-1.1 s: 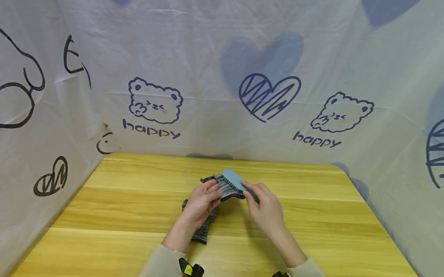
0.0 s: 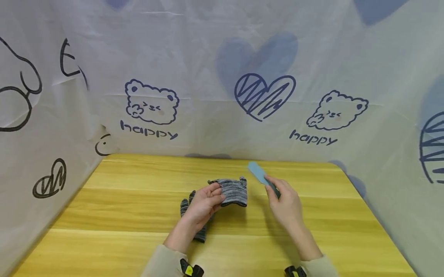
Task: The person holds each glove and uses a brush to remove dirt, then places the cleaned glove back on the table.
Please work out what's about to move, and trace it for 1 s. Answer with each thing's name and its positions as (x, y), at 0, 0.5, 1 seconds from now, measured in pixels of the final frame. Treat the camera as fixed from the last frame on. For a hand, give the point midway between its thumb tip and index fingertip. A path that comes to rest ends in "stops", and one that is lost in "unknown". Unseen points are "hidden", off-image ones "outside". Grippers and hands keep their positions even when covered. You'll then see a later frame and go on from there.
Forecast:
gray knitted glove: (231, 192) (235, 203) (232, 216)
light blue brush: (263, 178) (280, 194) (277, 203)
left hand: (220, 186) (227, 196) (225, 214)
right hand: (262, 179) (279, 193) (276, 202)

